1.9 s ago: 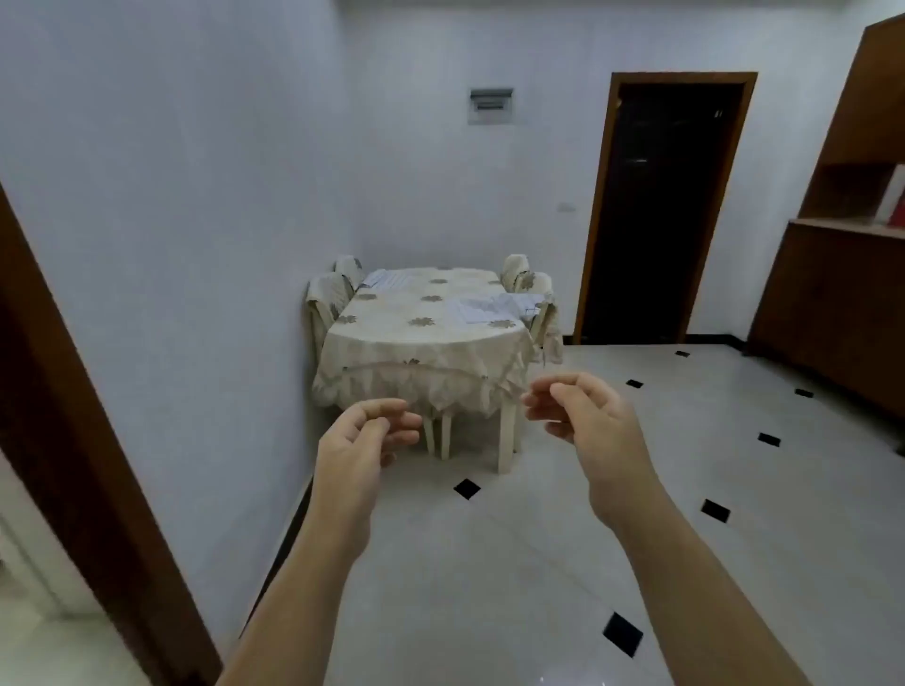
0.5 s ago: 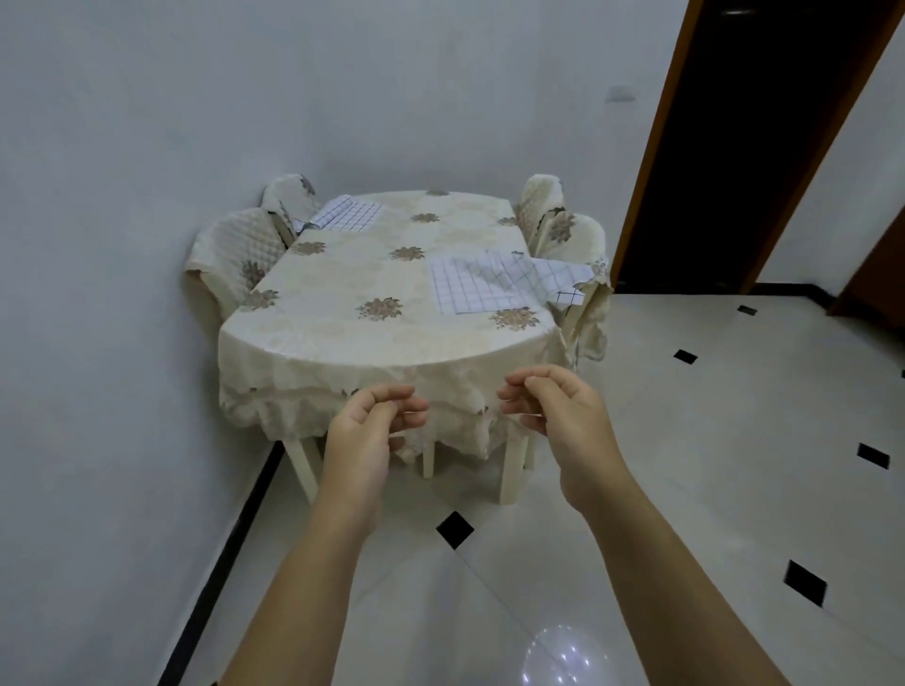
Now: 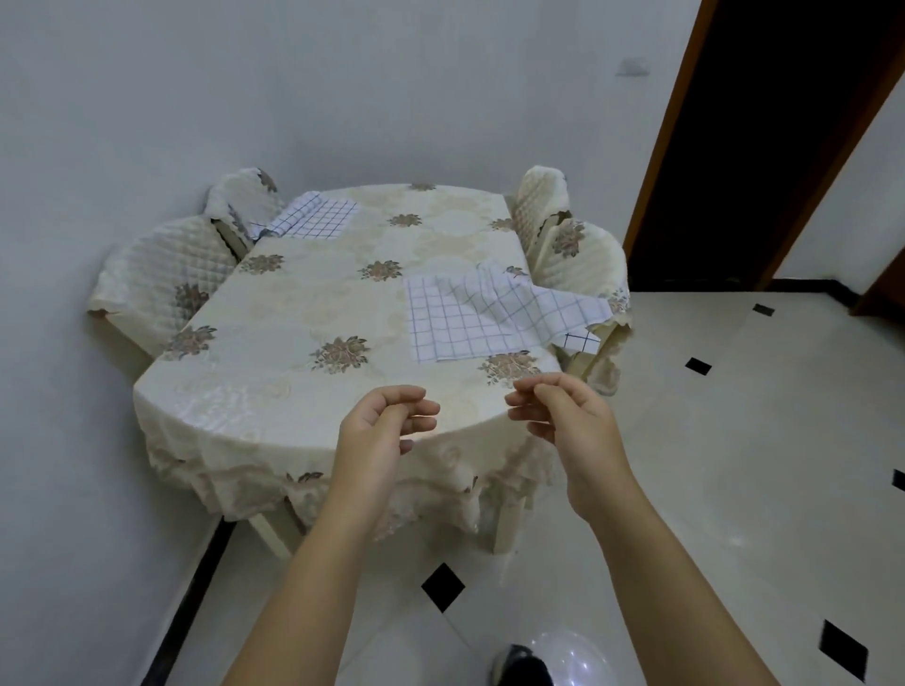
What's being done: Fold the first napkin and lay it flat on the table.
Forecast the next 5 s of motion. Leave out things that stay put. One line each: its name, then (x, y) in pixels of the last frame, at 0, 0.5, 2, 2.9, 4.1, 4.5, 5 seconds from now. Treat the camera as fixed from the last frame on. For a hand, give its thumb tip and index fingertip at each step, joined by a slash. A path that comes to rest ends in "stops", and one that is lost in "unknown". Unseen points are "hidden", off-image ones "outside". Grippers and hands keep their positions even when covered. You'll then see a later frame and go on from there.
white grid-pattern napkin: (491, 314) (491, 314) (491, 314) (495, 308) (479, 298) stops
left hand: (400, 415)/(421, 398) (456, 299)/(473, 284) (407, 340)/(407, 331) (420, 345)/(422, 352) (403, 345)/(411, 341) (385, 348)/(380, 347) (412, 346)/(414, 348)
right hand: (536, 393)/(513, 388) (551, 284)/(539, 277) (442, 318)/(436, 322) (440, 332)/(437, 335) (415, 323)/(406, 325) (426, 336)/(420, 349) (419, 334)/(408, 337)

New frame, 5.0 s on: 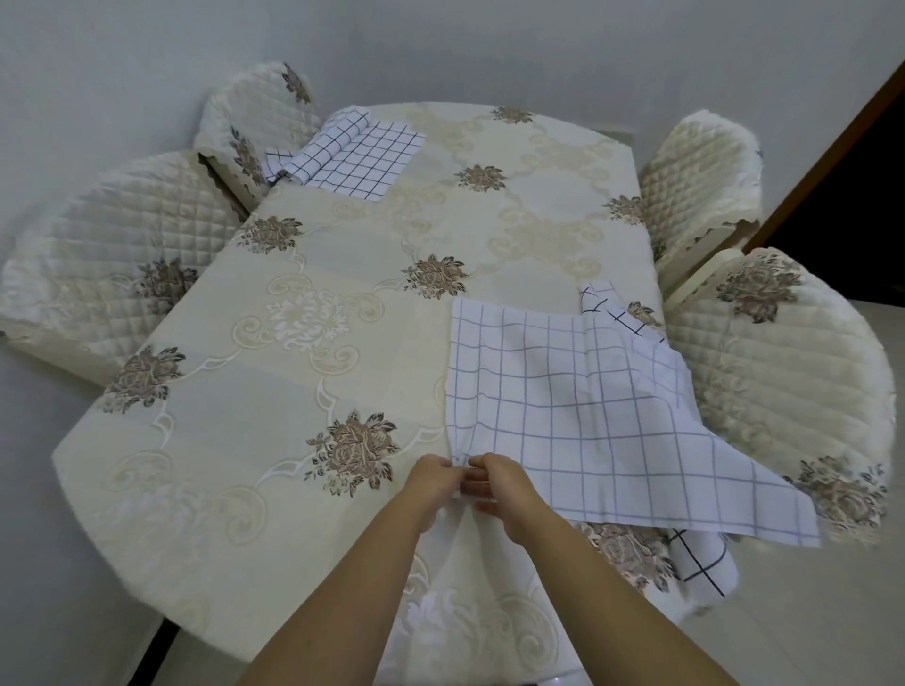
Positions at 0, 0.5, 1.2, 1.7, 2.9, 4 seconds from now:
white grid-pattern napkin: (591, 416) (544, 430) (469, 458) (461, 459) (441, 450) (374, 450)
left hand: (466, 475)/(468, 476) (398, 487)/(389, 490) (333, 498)/(324, 481) (535, 513)/(528, 478) (502, 413)/(516, 420) (315, 413)/(318, 433)
right hand: (479, 463)/(461, 466) (443, 462)/(433, 468) (459, 462)/(449, 466) (558, 466)/(547, 459) (506, 407)/(523, 417) (362, 404)/(352, 408)

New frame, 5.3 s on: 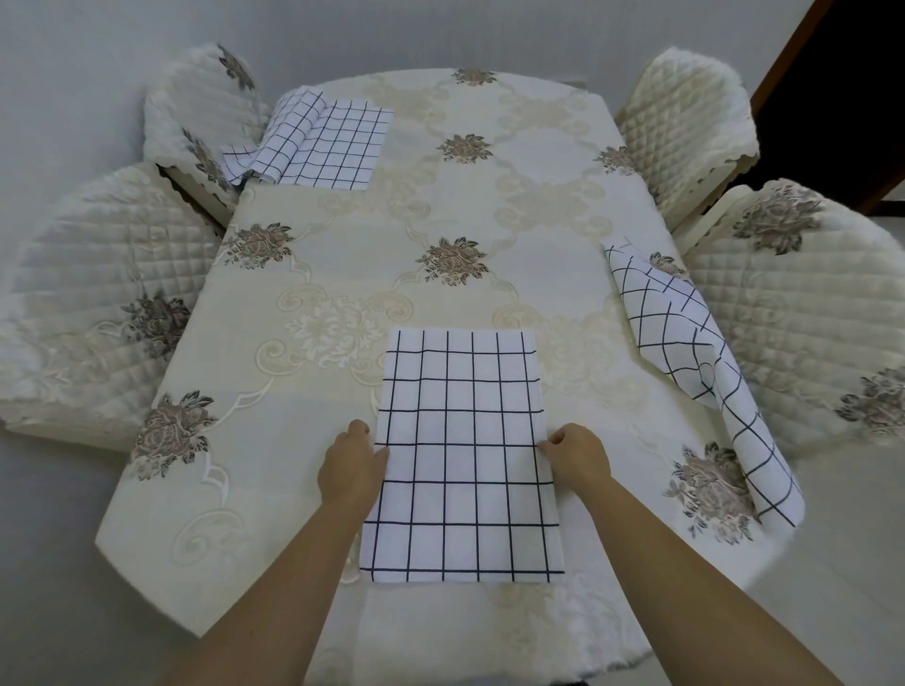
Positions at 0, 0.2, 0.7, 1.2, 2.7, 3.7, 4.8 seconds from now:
white grid-pattern napkin: (461, 447) (460, 448) (463, 448) (462, 443) (260, 341) (309, 383) (309, 385)
left hand: (381, 444)/(365, 436) (392, 450)/(366, 429) (429, 472)/(396, 434) (494, 470)/(463, 432) (258, 342)/(269, 318) (275, 407)/(285, 390) (272, 407)/(273, 374)
right hand: (545, 442)/(560, 455) (540, 441)/(555, 455) (532, 446)/(547, 458) (526, 459)/(521, 450) (312, 338)/(297, 323) (358, 388)/(374, 370) (351, 410)/(377, 376)

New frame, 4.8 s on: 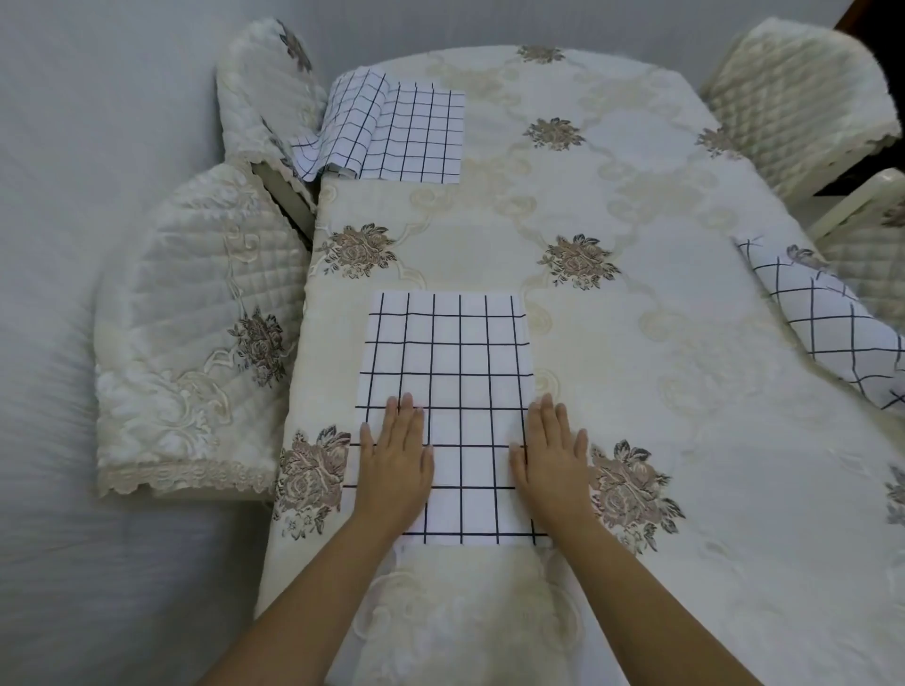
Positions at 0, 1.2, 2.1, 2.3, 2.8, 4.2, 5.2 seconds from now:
left hand: (425, 442)/(415, 403) (449, 352)/(443, 319) (439, 323)/(436, 292) (426, 319)/(417, 286) (394, 328)/(364, 295) (422, 420)/(407, 378) (401, 474)/(396, 442)
right hand: (515, 440)/(534, 399) (457, 353)/(460, 319) (449, 326)/(448, 294) (469, 321)/(473, 289) (522, 319)/(533, 292) (487, 415)/(489, 373) (518, 478)/(520, 431)

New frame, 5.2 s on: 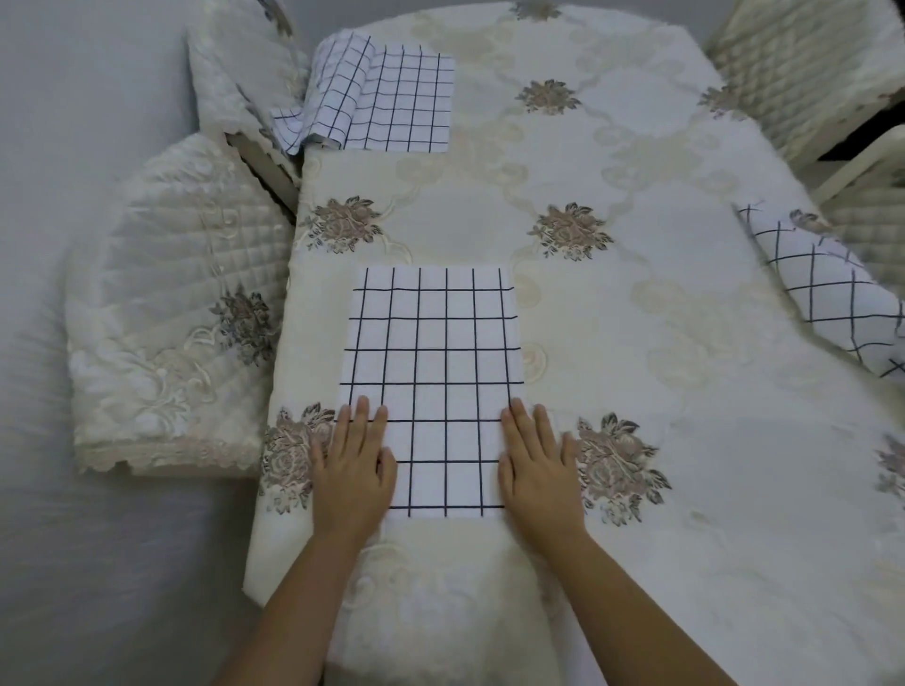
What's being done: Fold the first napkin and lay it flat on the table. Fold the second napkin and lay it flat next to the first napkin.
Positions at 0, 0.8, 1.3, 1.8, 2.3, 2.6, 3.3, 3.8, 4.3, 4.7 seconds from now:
white grid-pattern napkin: (834, 294) (834, 294) (769, 326) (757, 335) (664, 351) (635, 363) (607, 375) (608, 358) (640, 296) (568, 316)
left hand: (385, 449)/(382, 418) (746, 444)/(789, 430) outside (900, 421)/outside (827, 402)/(805, 415) (724, 428)/(746, 434) (796, 494)/(765, 454) (781, 452)/(767, 447) (865, 366)/(882, 390) (729, 371)/(730, 357)
right hand: (503, 452)/(505, 405) (778, 417)/(766, 402) outside outside (828, 391)/(799, 387) (818, 394)/(805, 394) (796, 457)/(767, 432) (792, 452)/(765, 433) outside (824, 330)/(816, 267)

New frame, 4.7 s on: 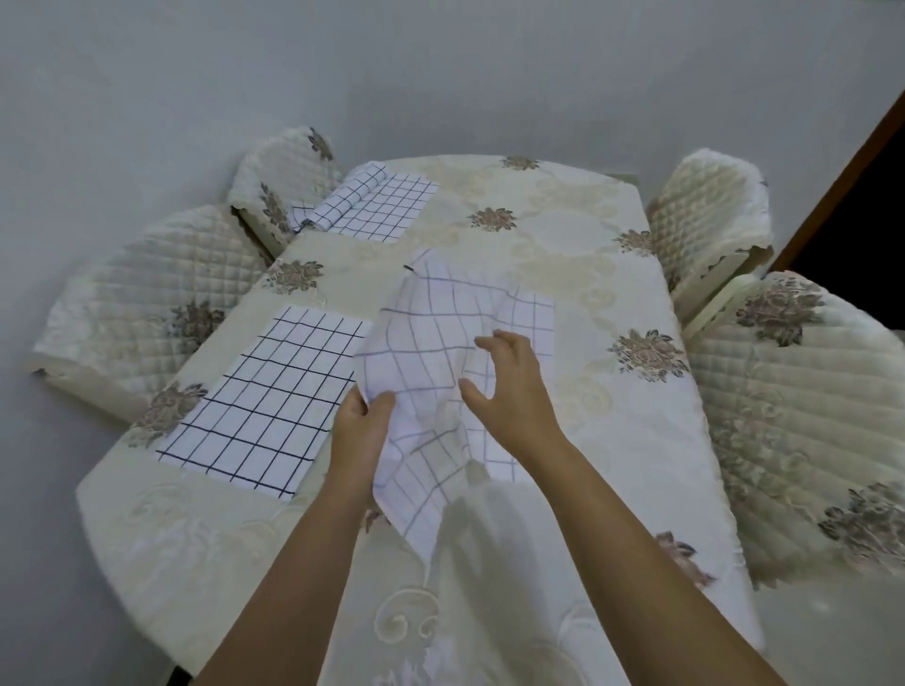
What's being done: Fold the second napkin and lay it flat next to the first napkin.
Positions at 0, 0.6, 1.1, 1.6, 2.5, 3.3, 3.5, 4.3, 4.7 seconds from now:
white grid-pattern napkin: (450, 382) (388, 424) (377, 429) (319, 468) (370, 482) (409, 459) (411, 458) (460, 473) (489, 488)
left hand: (389, 387)/(392, 377) (292, 460)/(291, 452) (281, 516)/(282, 510) (230, 461)/(201, 474) (362, 475)/(375, 474) (357, 491)/(339, 489) (356, 493)/(342, 488) (380, 484)/(378, 471) (415, 479)/(411, 478)
right hand: (462, 373)/(477, 330) (434, 449)/(445, 429) (439, 474)/(451, 466) (355, 468)/(357, 466) (453, 457)/(442, 461) (488, 433)/(484, 435) (481, 433)/(491, 428) (539, 486)/(548, 484) (572, 522)/(581, 530)

